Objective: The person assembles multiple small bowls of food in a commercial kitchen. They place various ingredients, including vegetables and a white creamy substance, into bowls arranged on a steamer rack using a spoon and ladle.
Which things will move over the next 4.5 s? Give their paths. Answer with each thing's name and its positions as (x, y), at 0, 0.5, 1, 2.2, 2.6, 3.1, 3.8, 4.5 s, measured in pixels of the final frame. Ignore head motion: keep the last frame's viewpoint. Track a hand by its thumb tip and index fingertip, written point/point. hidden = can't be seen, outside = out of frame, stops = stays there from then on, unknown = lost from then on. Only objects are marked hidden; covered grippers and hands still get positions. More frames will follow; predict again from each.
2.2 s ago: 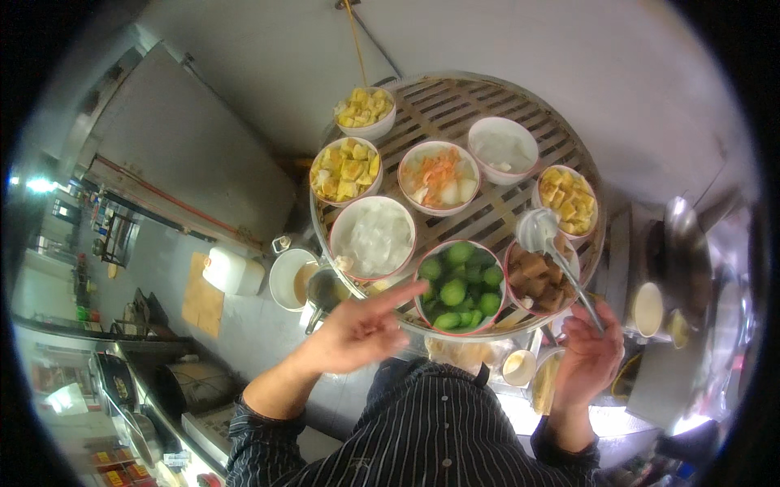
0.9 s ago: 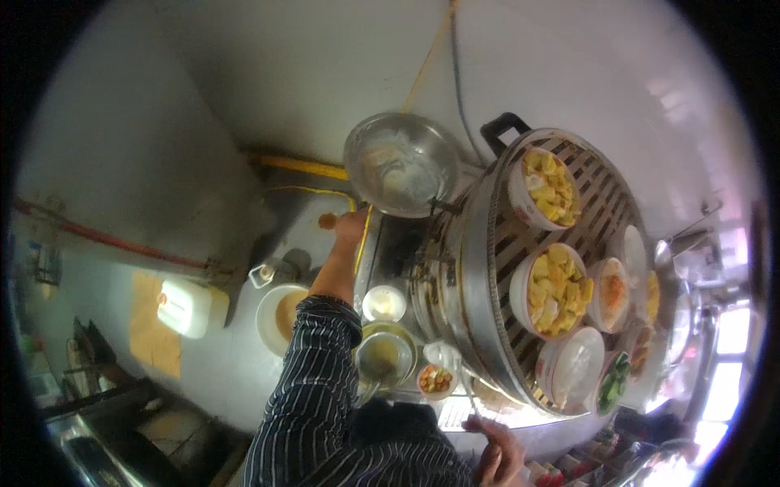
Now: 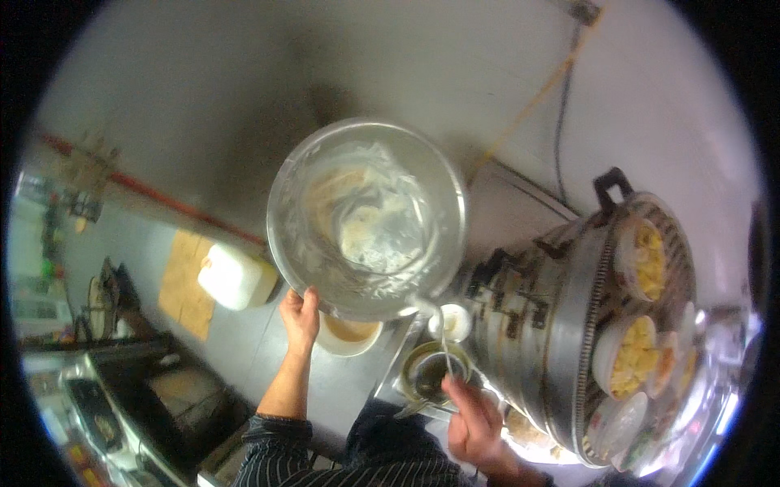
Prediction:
large stainless steel basin: (367, 219) (313, 265) (306, 262) (298, 263) (315, 277) (310, 284) (323, 306) (282, 303)
long-handled metal spoon: (444, 338) (394, 293) (338, 321) (329, 327) (297, 371) (370, 373) (311, 321) (376, 363)
left hand: (312, 287)/(316, 285) (266, 352)/(272, 351) (263, 353)/(269, 354) (256, 349)/(262, 352) (271, 356)/(274, 363) (273, 359)/(274, 363) (282, 368)/(282, 373) (255, 365)/(257, 371)
right hand: (450, 410)/(455, 383) (396, 341)/(399, 308) (343, 371)/(340, 341) (338, 382)/(331, 356) (315, 414)/(307, 393) (375, 401)/(376, 383) (381, 340)/(352, 328) (387, 398)/(386, 378)

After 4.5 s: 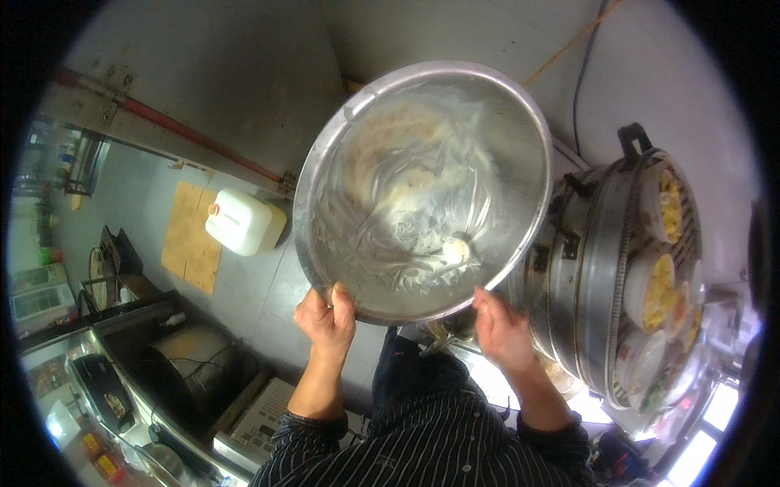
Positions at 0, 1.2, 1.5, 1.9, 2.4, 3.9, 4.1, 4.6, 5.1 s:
large stainless steel basin: (423, 192) (407, 172) (457, 125) (512, 123) (515, 126) hidden hidden hidden hidden
long-handled metal spoon: (469, 274) (493, 291) (517, 316) (551, 334) (565, 339) (705, 363) (709, 357) (683, 379) (675, 389)
left hand: (340, 283)/(338, 291) (321, 225)/(325, 243) (394, 162)/(392, 180) (468, 143)/(461, 155) (475, 164)/(475, 174) (685, 375)/(711, 339) (683, 377)/(708, 342) (667, 406)/(691, 375) (660, 396)/(681, 377)
right hand: (481, 309)/(479, 289) (554, 310)/(528, 302) (572, 341)/(548, 336) (596, 375)/(574, 361) (601, 385)/(582, 368) (700, 408)/(702, 387) (702, 402)/(705, 380) (686, 412)/(685, 396) (676, 421)/(673, 406)

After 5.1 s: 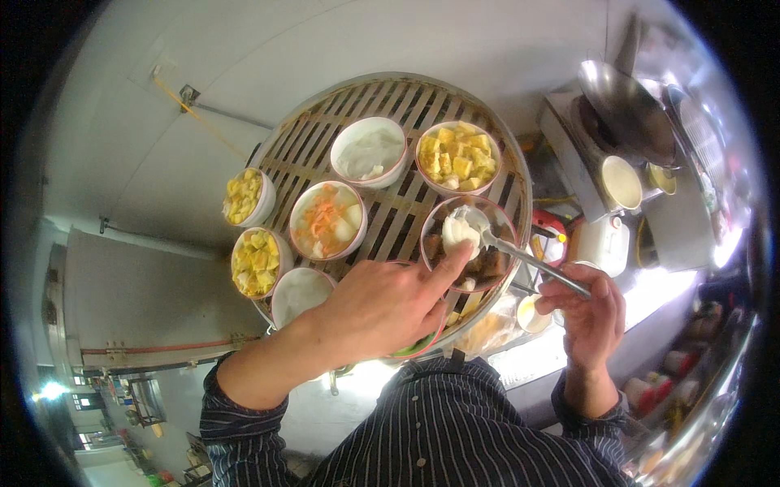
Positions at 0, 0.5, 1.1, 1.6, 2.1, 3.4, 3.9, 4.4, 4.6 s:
long-handled metal spoon: (513, 252) (509, 247) (518, 251) (523, 254) (517, 256) (438, 296) (447, 273) stops
left hand: (436, 307)/(459, 243) (438, 321)/(451, 264) (435, 330)/(435, 276) (449, 324)/(447, 281) (372, 334)/(377, 302) (382, 353)/(382, 302) (424, 391)/(421, 336) (397, 391)/(391, 336) (412, 385)/(419, 344)
right hand: (609, 279)/(566, 267) (599, 271)/(561, 258) (606, 282)/(568, 266) (609, 289)/(573, 272) (609, 291)/(569, 274) (533, 321)/(492, 307) (550, 312)/(508, 294) (555, 310)/(513, 292) (556, 309)/(511, 293)

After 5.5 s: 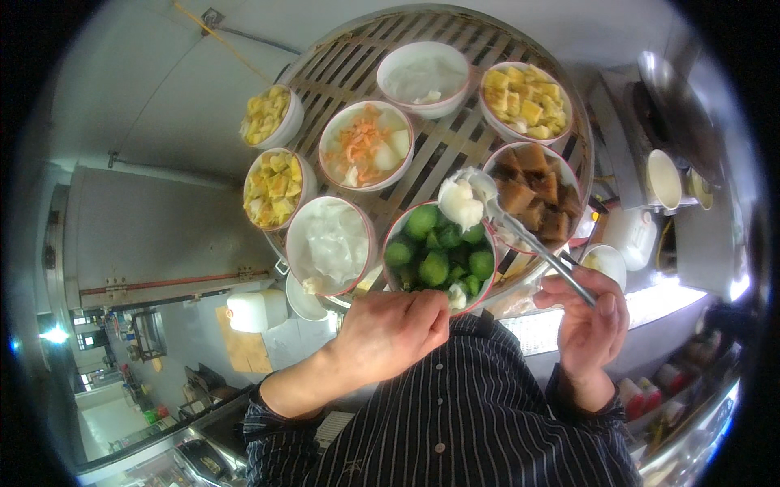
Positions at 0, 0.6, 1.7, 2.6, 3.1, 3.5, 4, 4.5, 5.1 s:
long-handled metal spoon: (514, 230) (507, 227) (512, 300) (643, 318) (686, 314) (688, 292) (687, 285) (683, 283) (644, 178)
left hand: (441, 318)/(433, 312) (391, 307)/(386, 305) (381, 290)/(371, 291) (512, 333)/(503, 331) (551, 285)/(548, 286) (552, 287)/(546, 281) (551, 269)/(540, 274) (551, 275)/(546, 277) (539, 330)/(546, 303)
right hand: (617, 299)/(573, 269) (615, 293)/(571, 265) (592, 385)/(563, 343) (665, 409)/(662, 372) (703, 389)/(698, 361) (713, 359)/(703, 332) (714, 348)/(702, 324) (711, 341)/(698, 318) (709, 227)/(688, 201)

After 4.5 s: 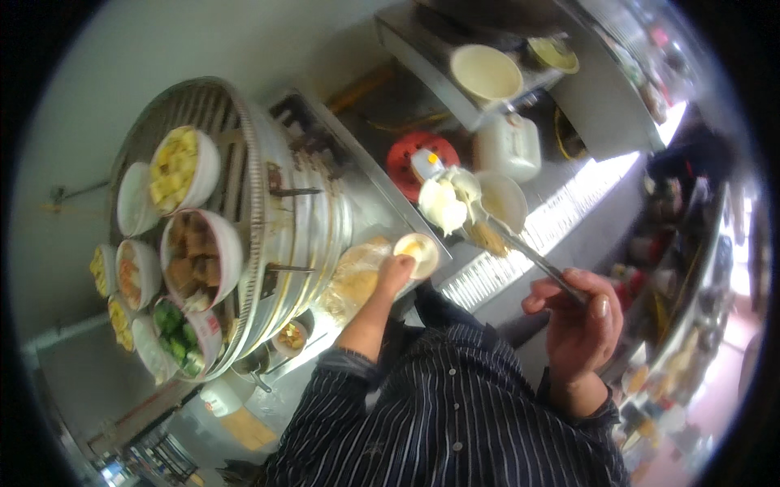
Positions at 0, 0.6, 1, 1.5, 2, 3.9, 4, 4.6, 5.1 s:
long-handled metal spoon: (505, 237) (281, 186) (206, 180) (155, 273) (114, 302) (109, 277) (109, 277) (109, 264) (107, 266)
left hand: (413, 261)/(412, 263) (297, 391)/(292, 364) (194, 406)/(180, 369) (161, 396)/(137, 365) (131, 355)/(99, 324) (163, 298)/(154, 285) (163, 298)/(154, 285) (159, 304)/(154, 289) (133, 307)/(141, 295)
right hand: (610, 300)/(567, 270) (439, 153)/(357, 155) (307, 140)/(249, 151) (161, 259)/(163, 256) (102, 317)/(117, 295) (123, 282)/(133, 261) (124, 281)/(133, 261) (128, 260)/(137, 245) (126, 255)/(137, 245)

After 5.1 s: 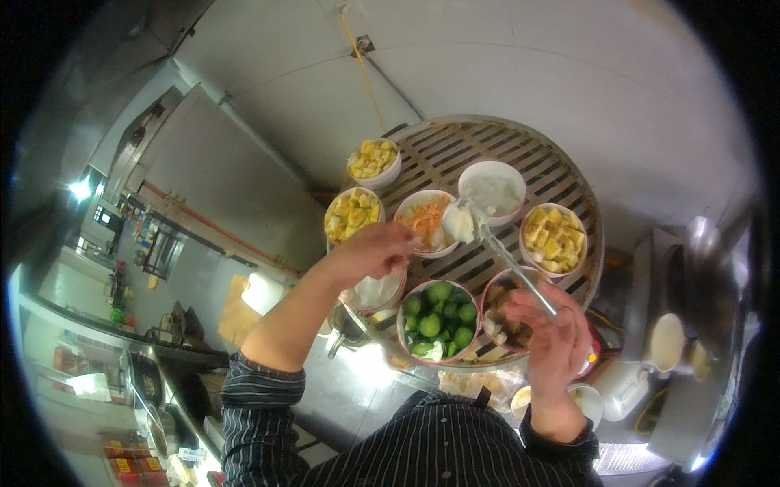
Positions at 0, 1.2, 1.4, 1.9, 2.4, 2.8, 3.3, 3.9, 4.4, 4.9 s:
long-handled metal spoon: (500, 250) (426, 263) (413, 265) (409, 273) (418, 277) (410, 275) (401, 279) (395, 286) (397, 287) (394, 281)
left hand: (409, 248)/(416, 246) (325, 255)/(337, 238) (331, 255)/(345, 235) (314, 247)/(332, 230) (316, 251)/(331, 226) (325, 257)/(339, 225) (285, 262)/(326, 256) (305, 233)/(317, 242) (310, 244)/(322, 248) (301, 299)/(299, 291)
right hand: (572, 315)/(542, 285) (459, 357)/(462, 317) (438, 363)/(447, 323) (423, 374)/(435, 332) (445, 367)/(443, 327) (436, 363)/(435, 324) (426, 361)/(423, 323) (418, 369)/(418, 332) (416, 372)/(418, 335) (415, 365)/(416, 328)

